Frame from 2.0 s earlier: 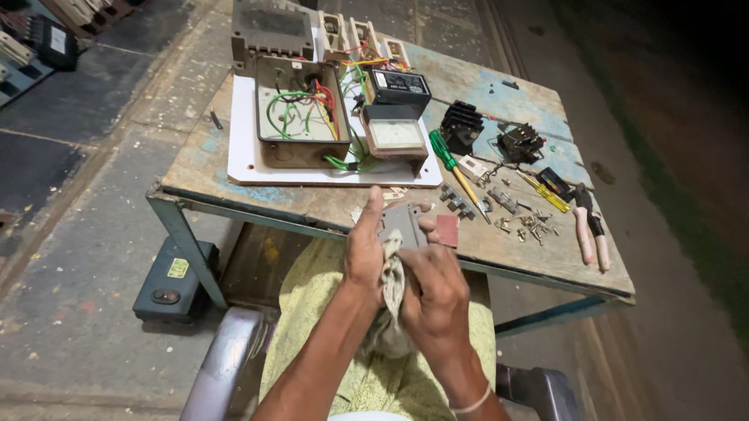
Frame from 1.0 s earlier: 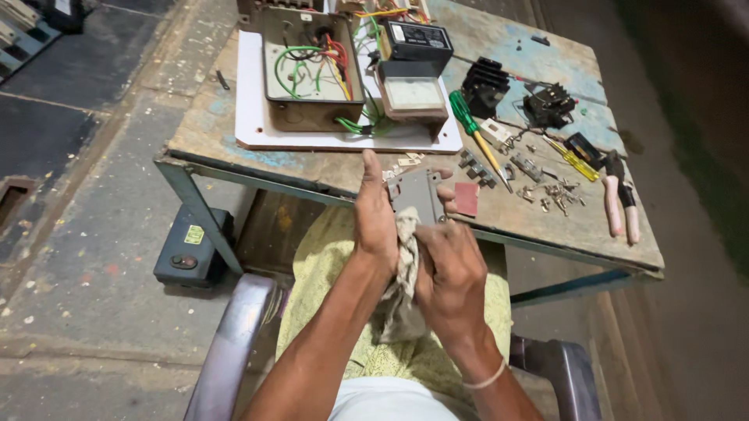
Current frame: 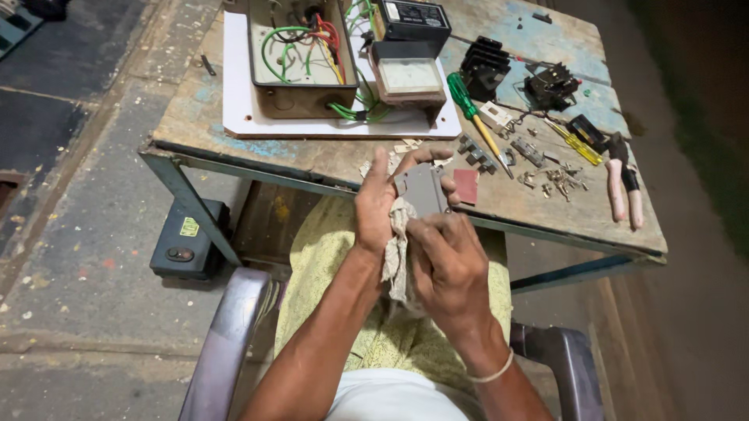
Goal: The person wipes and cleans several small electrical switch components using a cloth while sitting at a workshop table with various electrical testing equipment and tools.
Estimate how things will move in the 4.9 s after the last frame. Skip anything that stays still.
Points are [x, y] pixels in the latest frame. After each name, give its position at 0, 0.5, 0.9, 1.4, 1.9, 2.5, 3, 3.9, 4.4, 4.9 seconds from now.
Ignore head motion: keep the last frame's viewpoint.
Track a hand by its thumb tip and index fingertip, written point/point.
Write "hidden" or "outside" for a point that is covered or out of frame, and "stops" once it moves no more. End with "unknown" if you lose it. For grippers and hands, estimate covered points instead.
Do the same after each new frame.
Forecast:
grey rectangular switch plate: [423, 193] [433, 176] [429, 182] [406, 187] [407, 186] [403, 186] [410, 182] [412, 191] [405, 189] hidden
patterned off-white cloth rag: [399, 255] [409, 228] [402, 221] [401, 267] [414, 262] [410, 272] [407, 234] [395, 244] [402, 249] [406, 175]
left hand: [373, 153]/[441, 157] [387, 154]/[451, 168] [381, 168]/[430, 188] [359, 154]/[430, 149] [372, 155]/[419, 145] [358, 153]/[412, 143] [367, 155]/[420, 150] [363, 167]/[428, 165] [357, 158]/[424, 152] [381, 166]/[418, 171]
right hand: [410, 238]/[408, 222] [421, 186]/[420, 176] [417, 191]/[414, 183] [417, 234]/[415, 219] [442, 215]/[440, 204] [422, 232]/[431, 218] [424, 213]/[444, 204] [406, 230]/[421, 215] [410, 233]/[428, 215] [422, 165]/[425, 165]

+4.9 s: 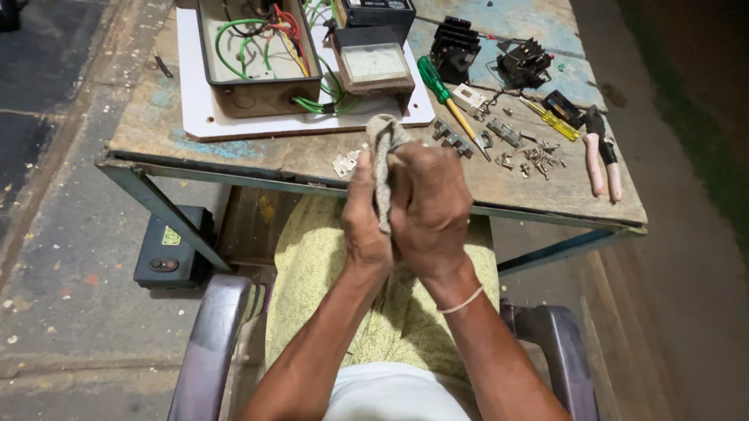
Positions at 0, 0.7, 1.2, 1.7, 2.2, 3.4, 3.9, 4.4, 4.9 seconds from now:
grey rectangular switch plate: hidden hidden [392, 177] [411, 189] [440, 178] [464, 213] [463, 214] [464, 211] [478, 163]
patterned off-white cloth rag: [383, 170] [384, 192] [379, 224] [561, 130] [520, 105] [538, 104] stops
left hand: [356, 162]/[395, 164] [355, 167]/[396, 176] [347, 157]/[400, 153] [376, 150]/[413, 150] [416, 133]/[453, 139] [454, 168]/[480, 187] [454, 169]/[479, 188] [455, 167]/[479, 186] [501, 193]/[478, 135]
right hand: [396, 158]/[398, 157] [399, 177]/[402, 178] [396, 208]/[393, 190] [620, 63]/[633, 53] [548, 64]/[560, 43] [545, 174]/[551, 172] [542, 170]/[544, 169] [538, 174]/[545, 175] [592, 167]/[584, 163]

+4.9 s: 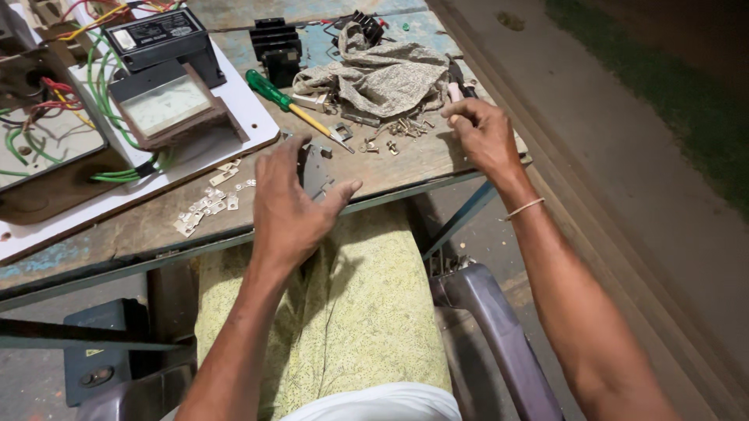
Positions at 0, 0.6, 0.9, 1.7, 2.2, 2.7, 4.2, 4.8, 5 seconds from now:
grey rectangular switch plate: [314, 172] [334, 167] [302, 170] stops
left hand: [356, 190]/[310, 140] [360, 195]/[330, 136] [362, 193]/[332, 137] [367, 194]/[335, 141] [362, 194]/[333, 144] [356, 192]/[331, 144] [355, 191]/[332, 143] [399, 184]/[383, 136] [405, 180]/[388, 134]
right hand: [453, 118]/[446, 116] [426, 130]/[424, 131] [422, 133]/[425, 134] [438, 137]/[437, 129] [428, 147]/[432, 140] [428, 145]/[430, 140] [453, 128]/[433, 122] [415, 141]/[404, 136] [416, 144]/[405, 139]

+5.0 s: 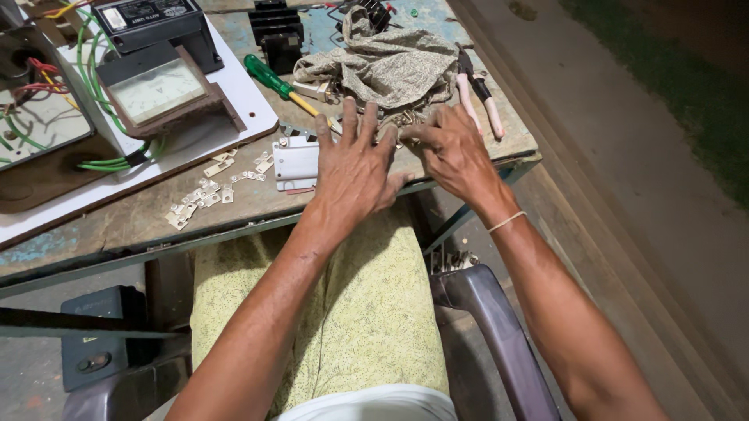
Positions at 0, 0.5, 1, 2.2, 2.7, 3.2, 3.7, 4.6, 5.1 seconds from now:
left hand: [406, 176]/[390, 127] [404, 180]/[386, 133] [399, 174]/[381, 129] [388, 122]/[386, 95] [392, 164]/[392, 141] [384, 175]/[379, 146] [385, 179]/[381, 147] [379, 170]/[383, 142] [379, 154]/[383, 144]
right hand: [419, 139]/[407, 134] [436, 147]/[425, 143] [433, 123]/[417, 114] [449, 136]/[440, 135] [430, 150]/[417, 141] [422, 151]/[411, 145] [410, 150]/[409, 141] [404, 140]/[410, 134] [395, 153]/[388, 158]

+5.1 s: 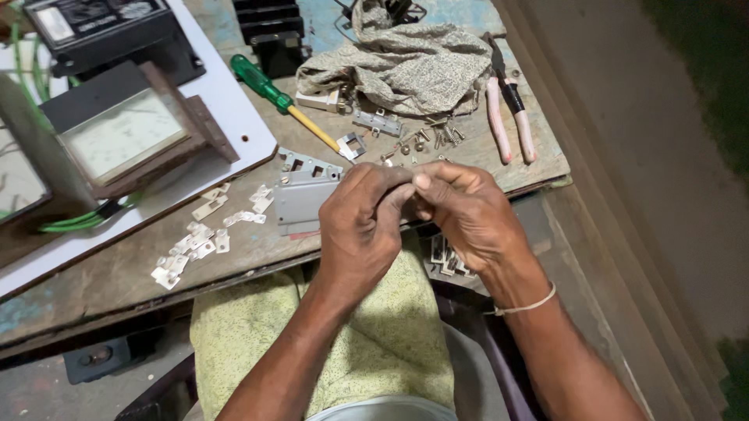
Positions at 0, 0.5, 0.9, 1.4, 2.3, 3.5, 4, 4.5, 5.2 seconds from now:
grey rectangular switch plate: [307, 205] [307, 205] [307, 205] [307, 205] [307, 205] [336, 192] [340, 208] [337, 211] [343, 214]
small metal screw: [413, 178] [368, 226] [351, 256] [355, 270] [361, 279] [379, 202] [378, 189] [369, 184] [358, 189]
left hand: [404, 187]/[411, 175] [351, 230]/[358, 217] [338, 256]/[344, 246] [347, 277]/[337, 258] [357, 277]/[359, 250] [329, 208]/[294, 146] [329, 217]/[329, 203] [341, 216]/[331, 209] [343, 230]/[337, 205]
right hand: [421, 177]/[411, 181] [392, 231]/[378, 221] [371, 258]/[365, 245] [373, 271]/[372, 252] [366, 289]/[368, 273] [385, 203]/[380, 193] [385, 193]/[380, 179] [377, 193]/[376, 178] [366, 190]/[368, 182]

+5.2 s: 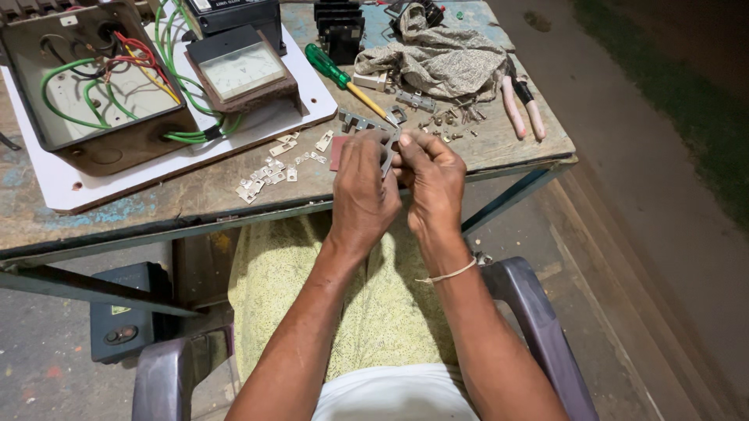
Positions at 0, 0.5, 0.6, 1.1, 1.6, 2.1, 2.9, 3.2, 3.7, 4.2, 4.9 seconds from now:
grey rectangular switch plate: [386, 152] [389, 161] [389, 162] [390, 164] [392, 156] [393, 153] [389, 143] [383, 146] [353, 151] [350, 157] [347, 160]
left hand: [384, 167]/[385, 138] [390, 169]/[388, 153] [390, 170]/[387, 151] [389, 172]/[387, 154] [392, 174]/[389, 164] [396, 175]/[391, 166] [382, 174]/[390, 143] [376, 181]/[351, 130] [375, 166]/[371, 154] [373, 167]/[363, 145] [370, 168]/[361, 149]
right hand: [403, 137]/[404, 134] [405, 143]/[404, 144] [405, 143]/[404, 143] [404, 146]/[404, 147] [410, 143]/[405, 150] [413, 145]/[408, 152] [418, 146]/[412, 152] [425, 140]/[419, 146] [398, 153]/[394, 160] [389, 159]/[383, 163] [471, 120]/[468, 116]

